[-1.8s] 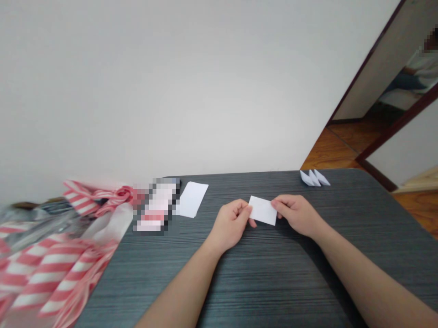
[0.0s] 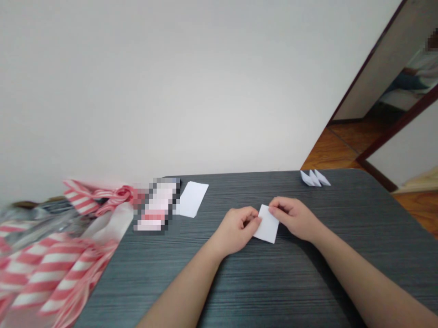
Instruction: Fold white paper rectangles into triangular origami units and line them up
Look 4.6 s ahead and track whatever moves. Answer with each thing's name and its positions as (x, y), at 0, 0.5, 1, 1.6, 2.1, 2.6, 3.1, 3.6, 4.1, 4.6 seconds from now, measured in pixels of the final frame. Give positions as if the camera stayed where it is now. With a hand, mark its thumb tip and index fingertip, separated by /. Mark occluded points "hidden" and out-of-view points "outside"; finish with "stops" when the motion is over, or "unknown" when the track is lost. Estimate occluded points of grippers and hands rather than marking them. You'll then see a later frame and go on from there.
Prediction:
white paper being folded: (266, 224) (262, 215) (260, 217) (261, 215) (261, 213) (263, 217) (266, 224) (268, 226) (266, 222) (261, 216)
left hand: (261, 220)/(259, 228) (256, 210)/(254, 217) (249, 209)/(254, 210) (256, 211)/(255, 207) (255, 210)/(255, 225) (258, 215)/(258, 230) (261, 219)/(260, 235) (263, 221)/(261, 237) (260, 217)/(260, 233) (256, 213)/(256, 228)
right hand: (270, 209)/(271, 217) (266, 215)/(266, 216) (268, 212)/(261, 211) (266, 214)/(261, 211) (267, 210)/(262, 207) (263, 215)/(260, 219) (262, 217)/(262, 222) (263, 215)/(263, 222) (264, 213)/(266, 222) (266, 211)/(267, 220)

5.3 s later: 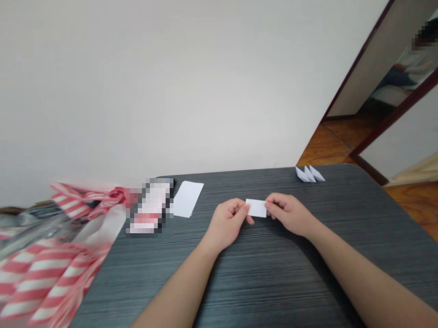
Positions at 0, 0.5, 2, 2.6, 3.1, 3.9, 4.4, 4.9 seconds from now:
left hand: (250, 205)/(251, 219) (253, 208)/(251, 219) (252, 208)/(255, 223) (259, 213)/(261, 222) (255, 212)/(258, 227) (255, 212)/(257, 227) (258, 215)/(259, 226) (257, 214)/(256, 229)
right hand: (265, 205)/(268, 214) (263, 211)/(269, 220) (259, 223)/(260, 222) (262, 208)/(261, 214) (260, 214)/(257, 194) (260, 214)/(261, 216) (261, 213)/(264, 222) (262, 213)/(267, 223)

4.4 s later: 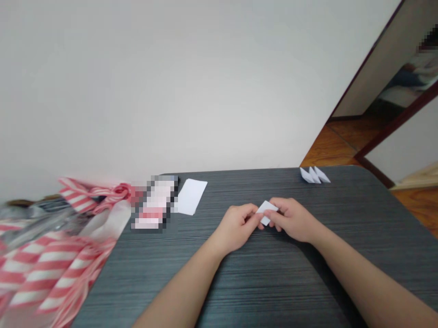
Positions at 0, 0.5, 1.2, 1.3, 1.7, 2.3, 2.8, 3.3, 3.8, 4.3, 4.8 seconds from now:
white paper being folded: (267, 211) (267, 211) (266, 208) (265, 207) (261, 213) (264, 211) (263, 212) (263, 214) (264, 215) (262, 210) (259, 208)
left hand: (262, 215)/(263, 226) (261, 214)/(260, 229) (256, 210)/(254, 226) (255, 210)/(253, 225) (262, 216)/(256, 231) (259, 214)/(254, 229) (259, 214)/(254, 230) (260, 213)/(259, 217) (261, 219)/(256, 227) (262, 216)/(258, 222) (258, 209)/(255, 210)
right hand: (265, 213)/(268, 223) (266, 213)/(271, 223) (267, 208)/(274, 219) (268, 208)/(274, 219) (263, 215)/(270, 224) (265, 214)/(270, 221) (265, 215)/(269, 221) (265, 214)/(268, 220) (265, 210)/(266, 214) (266, 212)/(264, 214) (264, 218)/(264, 218)

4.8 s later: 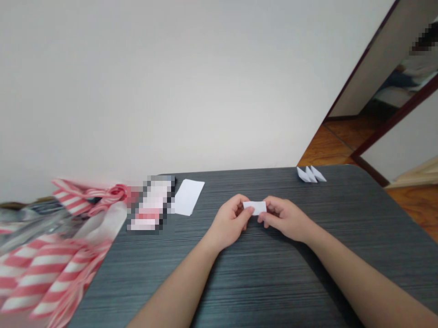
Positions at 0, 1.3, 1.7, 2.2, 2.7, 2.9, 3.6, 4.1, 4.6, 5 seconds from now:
left hand: (254, 208)/(251, 210) (254, 207)/(254, 209) (252, 205)/(250, 207) (256, 208)/(256, 214) (257, 210)/(258, 216) (257, 210)/(257, 217) (257, 210)/(260, 220) (255, 209)/(258, 222) (260, 214)/(260, 218) (258, 215)/(258, 218)
right hand: (260, 217)/(261, 217) (259, 220)/(258, 217) (260, 221)/(257, 219) (264, 210)/(265, 215) (262, 210)/(259, 206) (264, 210)/(260, 216) (264, 208)/(264, 218) (263, 207)/(267, 221) (263, 207)/(266, 219) (263, 208)/(264, 218)

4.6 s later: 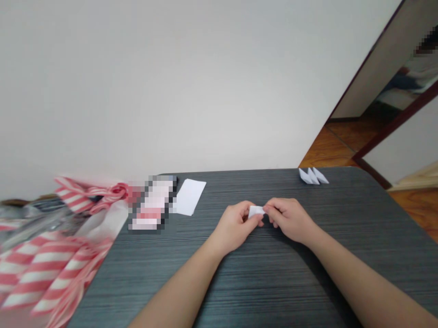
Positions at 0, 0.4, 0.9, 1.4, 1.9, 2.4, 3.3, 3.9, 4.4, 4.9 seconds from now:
left hand: (262, 215)/(262, 219) (260, 216)/(260, 219) (261, 217)/(261, 219) (260, 216)/(255, 230) (258, 215)/(254, 229) (259, 214)/(254, 227) (258, 214)/(253, 225) (258, 214)/(254, 227) (260, 211)/(263, 221) (263, 213)/(265, 227)

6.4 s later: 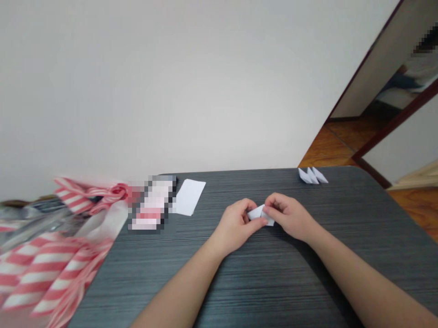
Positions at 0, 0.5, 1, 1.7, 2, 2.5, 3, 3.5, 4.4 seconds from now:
left hand: (265, 220)/(257, 217) (263, 216)/(259, 223) (263, 218)/(257, 230) (261, 214)/(261, 230) (261, 215)/(261, 234) (258, 213)/(261, 230) (257, 212)/(261, 229) (253, 205)/(258, 222) (257, 208)/(257, 217)
right hand: (264, 209)/(267, 213) (264, 211)/(265, 214) (263, 210)/(265, 218) (263, 211)/(268, 220) (263, 212)/(266, 221) (265, 210)/(269, 220) (266, 209)/(270, 219) (266, 210)/(275, 224) (265, 218)/(263, 212)

